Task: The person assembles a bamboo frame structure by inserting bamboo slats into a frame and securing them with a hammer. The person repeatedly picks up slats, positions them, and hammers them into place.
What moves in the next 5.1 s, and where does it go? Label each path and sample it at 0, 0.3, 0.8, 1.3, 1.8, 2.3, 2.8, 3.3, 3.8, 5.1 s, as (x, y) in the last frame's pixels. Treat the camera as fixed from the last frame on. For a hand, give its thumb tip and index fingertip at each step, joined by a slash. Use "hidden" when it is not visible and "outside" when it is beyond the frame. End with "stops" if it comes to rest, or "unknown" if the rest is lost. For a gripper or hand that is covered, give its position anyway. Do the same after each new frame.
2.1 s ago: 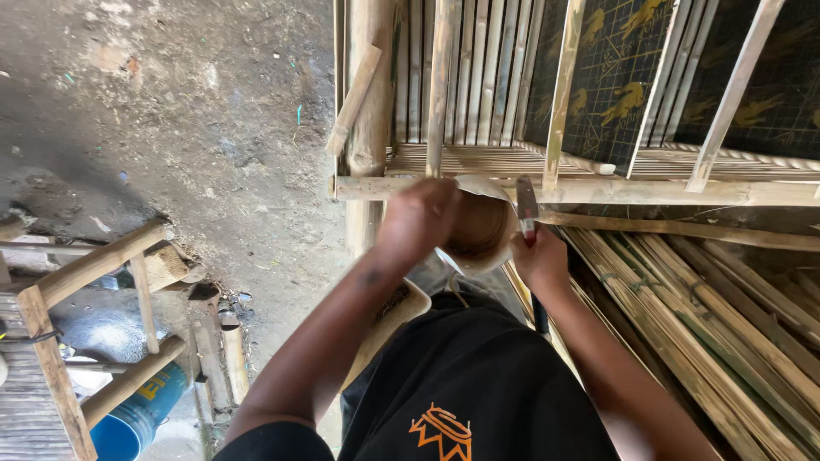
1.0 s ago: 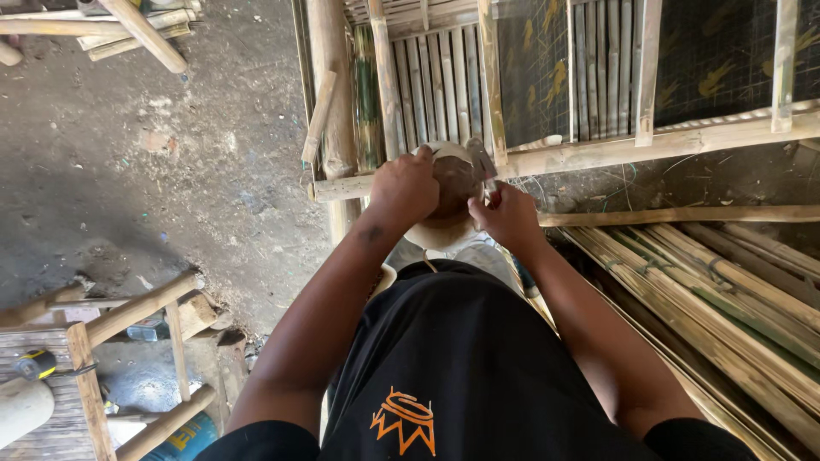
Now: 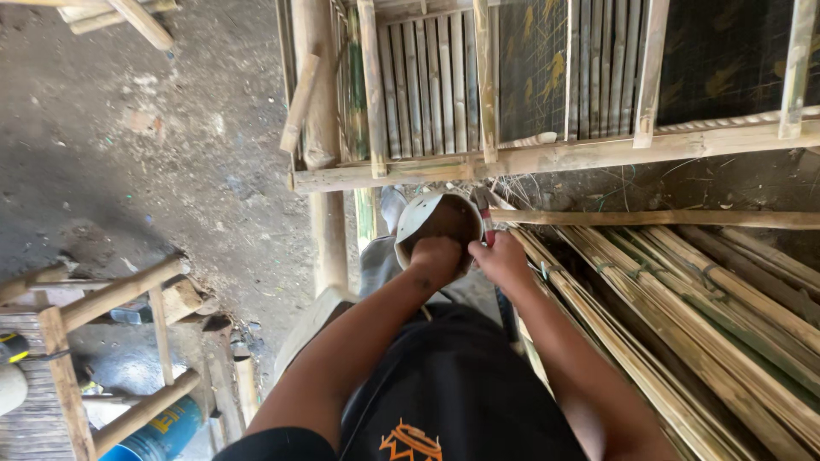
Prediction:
red-handled claw hammer: (489, 239) (488, 252) (464, 250) (456, 253) (447, 274) (448, 285) (451, 258) (480, 260) (520, 257) (535, 209)
round white plastic nail container: (439, 229) (445, 228) (432, 211) (427, 216) (427, 242) (427, 238) stops
left hand: (459, 268)/(449, 265) (456, 258)/(451, 255) (436, 244)/(445, 243) (433, 243)/(438, 241) (425, 239)/(424, 238) (425, 238)/(425, 239) (421, 243)/(425, 240) (462, 268)/(466, 263) (479, 247)/(479, 245) (491, 159)/(495, 159)
right hand: (472, 244)/(482, 252) (474, 254)/(480, 266) (451, 245)/(455, 250) (445, 247)/(448, 252) (435, 244)/(440, 243) (436, 246)/(440, 243) (443, 252)/(450, 248) (465, 272)/(470, 269) (507, 271)/(509, 268) (515, 228)/(519, 223)

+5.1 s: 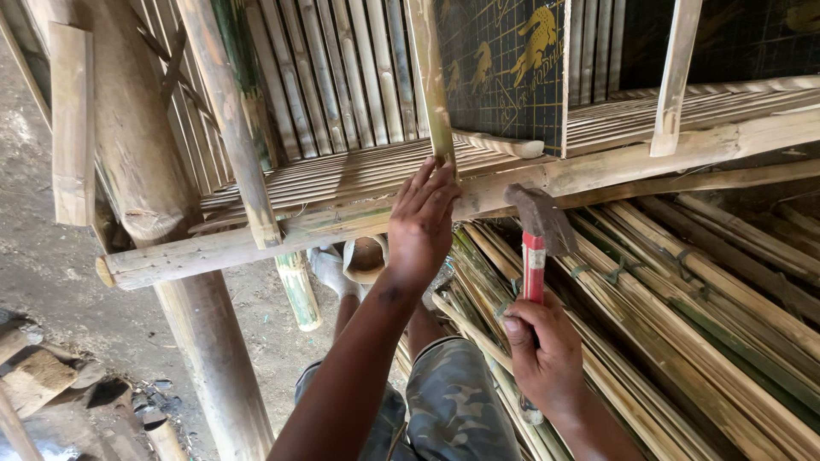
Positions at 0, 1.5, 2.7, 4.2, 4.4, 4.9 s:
red-handled claw hammer: (533, 284) (536, 280) (510, 263) (406, 266) (351, 293) (342, 327)
left hand: (449, 193)/(455, 193) (463, 103)/(459, 126) (454, 116)/(469, 111) (378, 306)/(379, 294) (300, 300)/(299, 289) (245, 246)/(235, 239)
right hand: (505, 320)/(508, 308) (509, 318)/(508, 309) (507, 299)/(501, 294) (390, 299)/(390, 288) (340, 325)/(329, 299) (330, 352)/(334, 345)

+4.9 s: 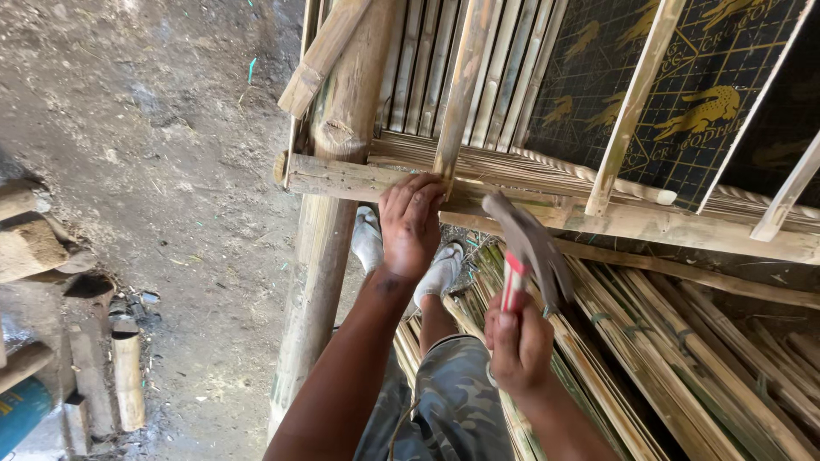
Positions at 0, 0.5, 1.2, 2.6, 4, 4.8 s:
red-handled claw hammer: (514, 292) (517, 313) (510, 316) (484, 273) (439, 317) (434, 317)
left hand: (440, 193)/(441, 184) (437, 190)/(441, 182) (480, 111)/(468, 130) (477, 116)/(468, 139) (397, 247)/(392, 246) (399, 237)/(395, 234)
right hand: (502, 310)/(492, 306) (496, 319)/(485, 312) (497, 329)/(490, 321) (475, 285)/(470, 284) (435, 320)/(426, 331) (431, 319)/(425, 331)

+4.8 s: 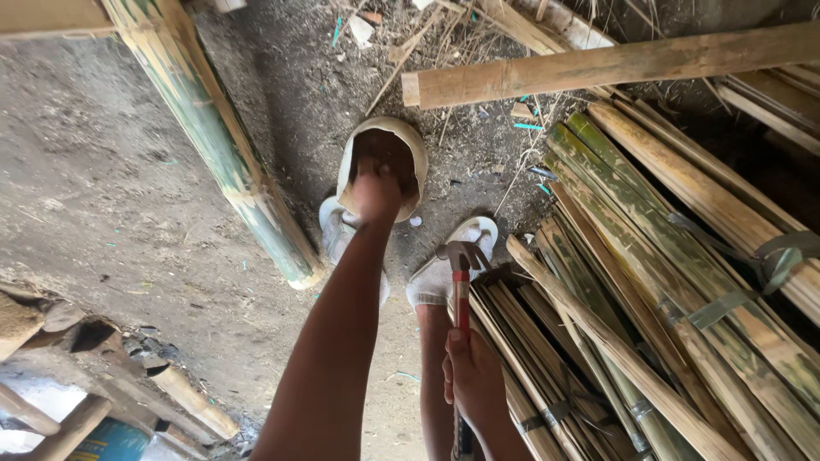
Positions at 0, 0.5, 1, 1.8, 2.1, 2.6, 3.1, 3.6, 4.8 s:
red-handled claw hammer: (461, 323) (449, 319) (446, 423) hidden hidden hidden hidden hidden hidden
left hand: (384, 170)/(378, 165) (386, 186)/(393, 177) (333, 273)/(345, 284) unknown
right hand: (454, 331)/(447, 356) (440, 328)/(436, 352) (435, 460)/(444, 451) unknown

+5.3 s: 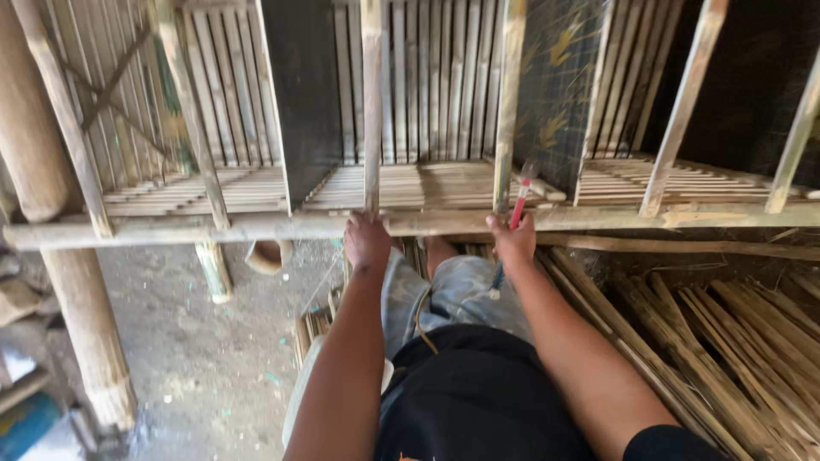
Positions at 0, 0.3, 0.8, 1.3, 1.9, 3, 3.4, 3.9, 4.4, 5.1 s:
red-handled claw hammer: (518, 214) (514, 215) (513, 214) (511, 219) (518, 222) (545, 248) (546, 253) (543, 261) (540, 260) (548, 245)
left hand: (377, 220)/(358, 218) (383, 218)/(370, 216) (382, 217)/(375, 218) (383, 220)/(376, 216) (407, 220)/(407, 230) (411, 207)/(421, 221) (410, 209)/(417, 220) (412, 206)/(420, 223) (418, 206)/(421, 224) (420, 201)/(413, 216)
right hand: (489, 217)/(509, 218) (489, 217)/(507, 219) (490, 215)/(505, 218) (490, 215)/(505, 218) (498, 220)/(508, 221) (536, 241)/(529, 253) (541, 245)/(528, 257) (541, 250)/(527, 263) (537, 252)/(526, 267) (529, 247)/(535, 241)

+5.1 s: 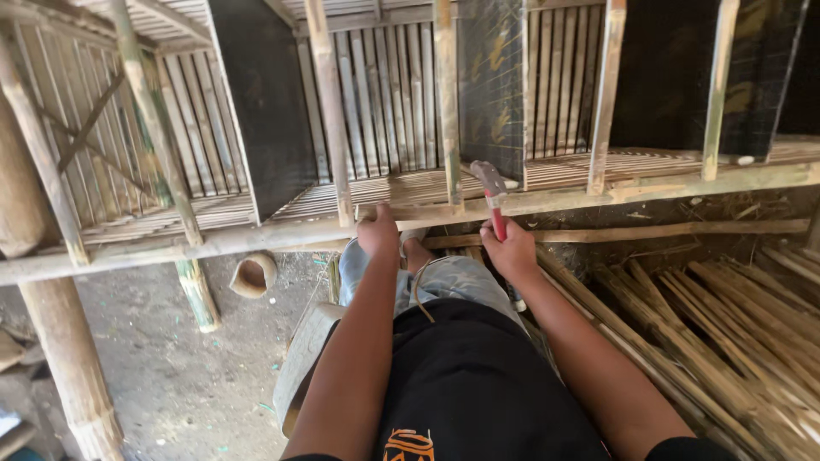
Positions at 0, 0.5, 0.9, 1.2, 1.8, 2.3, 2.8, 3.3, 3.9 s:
red-handled claw hammer: (500, 227) (537, 243) (534, 256) (511, 218) (479, 247) (452, 276) stops
short flat bamboo slat: (407, 213) (498, 142) (499, 133) stops
left hand: (382, 202)/(379, 218) (465, 132)/(470, 155) (466, 140)/(463, 162) (453, 204)/(463, 198) (427, 225)/(430, 219) (440, 211)/(448, 206) (455, 214)/(459, 214) (454, 212)/(459, 213) (472, 187)/(476, 187)
right hand: (482, 230)/(488, 225) (521, 245)/(522, 247) (520, 258)/(522, 256) (500, 224)/(510, 195) (456, 251)/(463, 248) (432, 273)/(435, 270) (435, 272)/(437, 270) (429, 267)/(431, 265) (430, 272)/(430, 271)

